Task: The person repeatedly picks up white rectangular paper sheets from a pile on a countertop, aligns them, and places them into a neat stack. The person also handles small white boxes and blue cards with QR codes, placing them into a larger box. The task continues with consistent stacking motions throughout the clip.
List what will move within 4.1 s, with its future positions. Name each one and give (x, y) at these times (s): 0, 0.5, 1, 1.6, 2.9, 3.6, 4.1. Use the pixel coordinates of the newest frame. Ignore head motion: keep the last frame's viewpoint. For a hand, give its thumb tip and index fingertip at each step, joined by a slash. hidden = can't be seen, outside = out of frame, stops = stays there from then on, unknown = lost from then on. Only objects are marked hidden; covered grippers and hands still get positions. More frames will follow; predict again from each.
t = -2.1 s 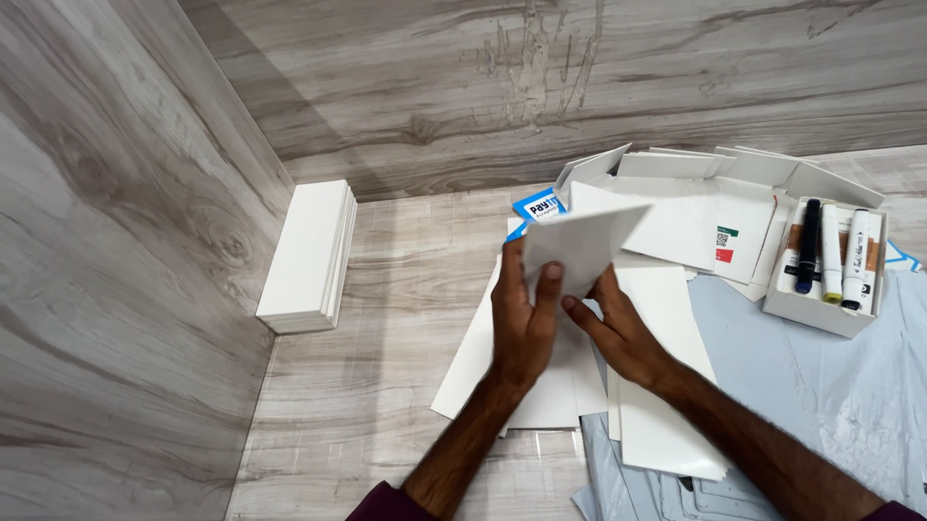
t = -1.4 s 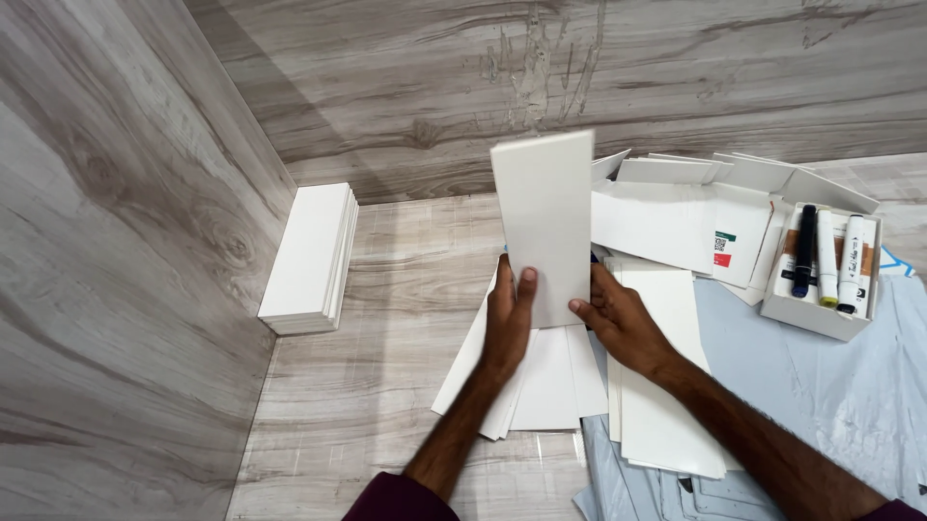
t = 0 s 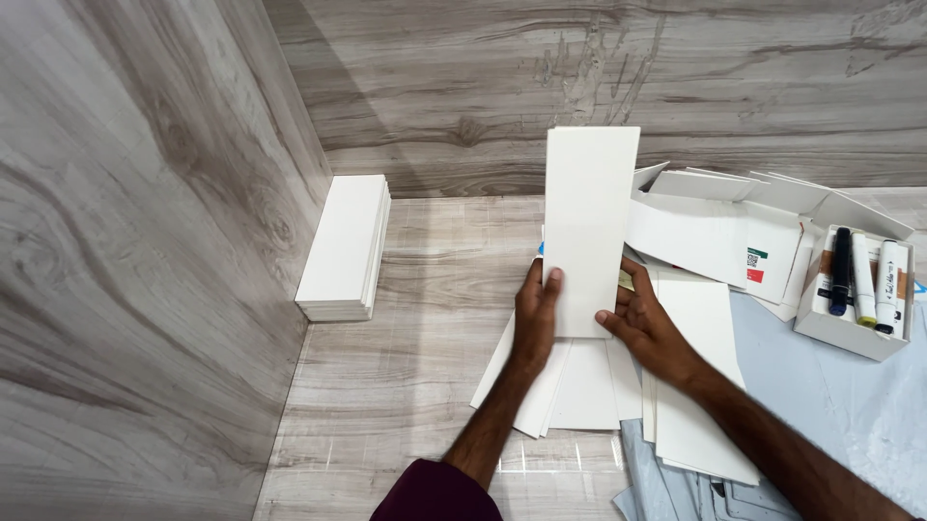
bundle of white rectangular sheets: (587, 229) (466, 238) (357, 248) (345, 237) stops
bunch of white QR code stands: (713, 243) (713, 243) (713, 243) (713, 243) (713, 243) (682, 215) (678, 249)
loose pile of white sheets: (568, 379) (568, 379) (568, 379) (568, 379) (616, 350) (584, 419) (584, 419)
left hand: (551, 268)/(558, 257) (521, 262)/(541, 251) (542, 271)/(546, 259) (549, 270)/(554, 258) (613, 320)/(574, 276) (661, 255)/(671, 212) (622, 210)/(599, 173)
right hand: (600, 313)/(611, 260) (496, 299)/(498, 249) (368, 286)/(372, 270) (342, 314)/(378, 246) (662, 284)/(661, 265) (701, 269)/(710, 232) (721, 270)/(744, 234)

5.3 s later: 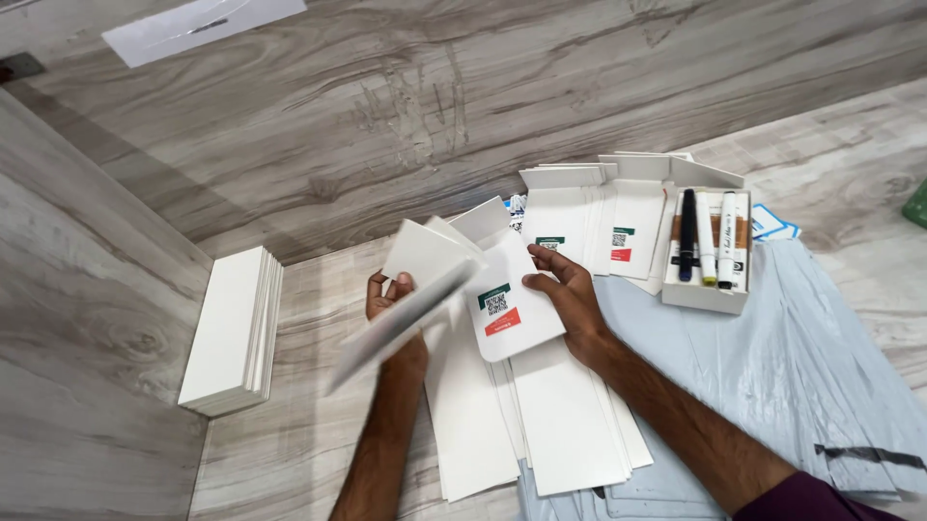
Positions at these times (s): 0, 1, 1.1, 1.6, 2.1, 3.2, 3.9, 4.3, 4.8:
bunch of white QR code stands: (495, 282) (492, 346) (493, 333) (498, 337) (504, 332) (496, 331) (471, 328) (472, 332) (471, 337)
bunch of white QR code stands: (562, 217) (562, 217) (562, 217) (562, 217) (562, 217) (581, 169) (518, 290) (547, 294) (551, 284)
left hand: (402, 278)/(392, 269) (460, 275)/(386, 247) (466, 278)/(405, 252) (462, 290)/(449, 285) (458, 291)/(446, 283) (454, 288)/(448, 279) (441, 292)/(456, 281) (445, 297)/(458, 284) (446, 301)/(460, 287)
right hand: (526, 280)/(529, 248) (500, 345)/(488, 291) (506, 336)/(495, 284) (530, 283)/(525, 265) (574, 200)/(587, 148) (642, 122)/(640, 116) (511, 224)/(511, 210) (502, 262)/(525, 230) (542, 220)/(535, 226)

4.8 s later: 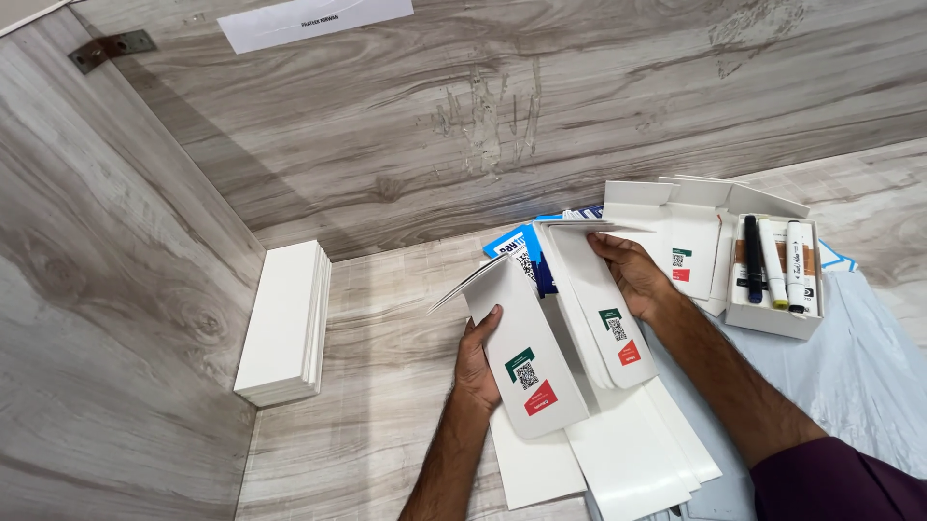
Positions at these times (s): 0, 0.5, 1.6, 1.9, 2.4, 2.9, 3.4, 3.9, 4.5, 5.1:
bunch of white QR code stands: (519, 347) (524, 348) (519, 299) (516, 313) (480, 280) (513, 283) (509, 286) (506, 294) (417, 311) (350, 296)
bunch of white QR code stands: (597, 301) (593, 301) (518, 284) (516, 300) (479, 268) (507, 271) (502, 272) (502, 295) (413, 313) (346, 297)
left hand: (501, 310)/(510, 297) (508, 306)/(512, 290) (512, 285)/(480, 256) (506, 292)/(489, 274) (489, 270)/(423, 256) (482, 297)/(429, 263) (469, 297)/(447, 271) (460, 274)/(405, 266) (403, 306)/(409, 299) (376, 370)/(330, 345)
right hand: (592, 238)/(583, 242) (596, 235)/(589, 236) (532, 305)/(543, 249) (520, 327)/(532, 252) (515, 292)/(521, 261) (534, 297)/(530, 254) (538, 305)/(529, 260) (518, 299)/(528, 273) (428, 354)/(433, 322) (358, 347)/(367, 311)

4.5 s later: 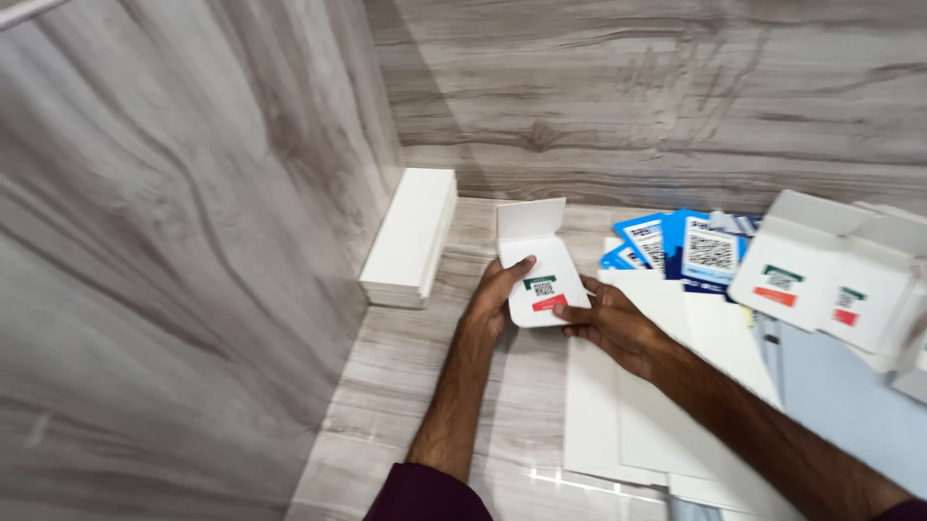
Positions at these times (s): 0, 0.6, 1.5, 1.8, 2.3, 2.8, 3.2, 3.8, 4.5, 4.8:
bunch of white QR code stands: (540, 268) (483, 232) (479, 238) (493, 233) stops
bunch of white QR code stands: (540, 268) (483, 232) (478, 237) hidden hidden hidden hidden hidden hidden hidden
large bunch of white QR code stands: (826, 272) (826, 272) (826, 272) (826, 272) (826, 272) (826, 272) (817, 294) (775, 233) (678, 251) (683, 274)
left hand: (531, 258)/(535, 255) (494, 306)/(461, 270) (499, 326)/(460, 280) (492, 320)/(460, 273) (585, 304)/(594, 272) (854, 259)/outside (925, 261)/outside (844, 155)/(869, 147) (747, 153)/(735, 139) (787, 171)/(775, 150)
right hand: (553, 309)/(558, 282) (478, 281)/(491, 252) (474, 303)/(513, 249) (528, 283)/(539, 254) (708, 335)/(711, 309) (711, 329)/(729, 305) (706, 336)/(706, 315) (738, 319)/(743, 300) (827, 281)/(903, 245) (808, 292)/(840, 239)

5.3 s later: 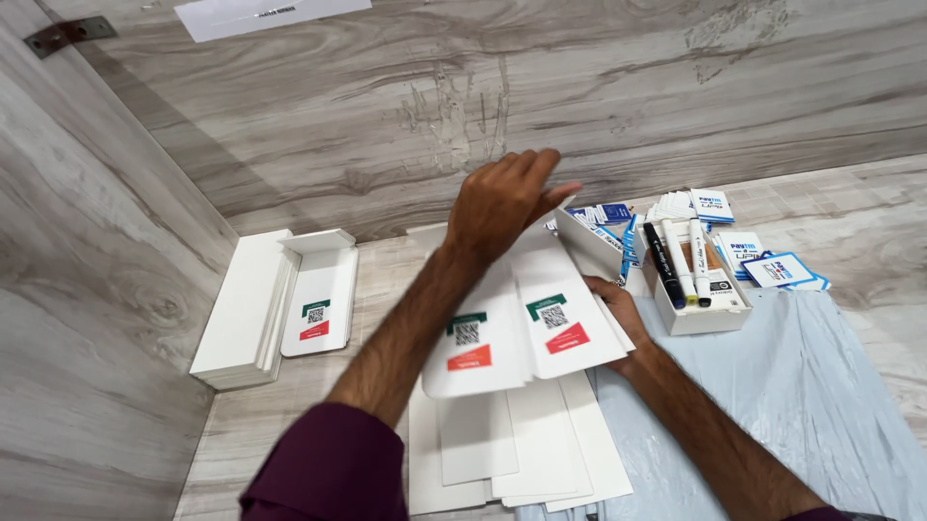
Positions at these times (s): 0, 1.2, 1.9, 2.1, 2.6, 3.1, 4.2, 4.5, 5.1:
large bunch of white QR code stands: (524, 307) (505, 354) (493, 408) (488, 409) (501, 412) (498, 415) (487, 424) (502, 408) (510, 351)
left hand: (577, 184)/(549, 156) (436, 336)/(414, 309) (439, 348)/(432, 327) (442, 344)/(435, 326) (453, 348)/(447, 332) (445, 348)/(440, 332) (461, 342)/(459, 317) (445, 331)/(448, 322) (482, 312)/(469, 288)
right hand: (577, 291)/(563, 282) (549, 321)/(561, 307) (544, 311)/(554, 320) (543, 310)/(536, 315) (536, 340)/(535, 320) (537, 336)/(532, 340) (536, 356)/(532, 318) (509, 362)/(518, 301) (502, 325)/(519, 271)

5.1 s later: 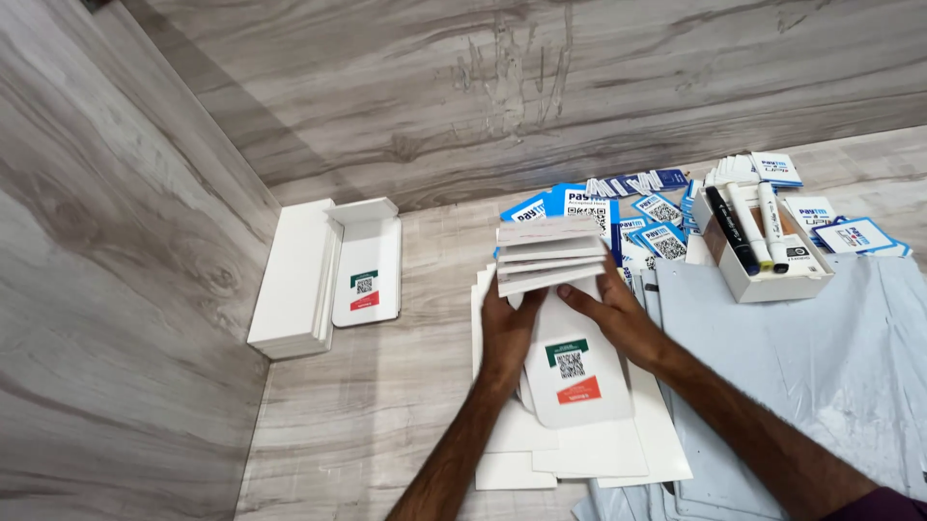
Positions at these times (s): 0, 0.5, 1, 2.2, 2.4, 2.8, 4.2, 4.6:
large bunch of white QR code stands: (565, 321) (561, 272) (561, 262) (356, 285) (359, 279) (361, 268) (377, 267) (377, 267)
loose pile of white sheets: (514, 431) (514, 431) (514, 431) (514, 431) (514, 431) (514, 431) (607, 367) (592, 356)
left hand: (545, 280)/(528, 256) (536, 294)/(510, 268) (536, 298)/(515, 274) (427, 324)/(359, 286) (444, 331)/(400, 293) (413, 326)/(385, 297) (559, 358)/(513, 320) (574, 329)/(530, 306)
right hand: (564, 294)/(579, 239) (574, 317)/(561, 307) (564, 321)/(553, 305) (547, 328)/(535, 289) (543, 333)/(530, 301) (543, 335)/(531, 310) (597, 276)/(609, 250) (598, 275)/(620, 234)

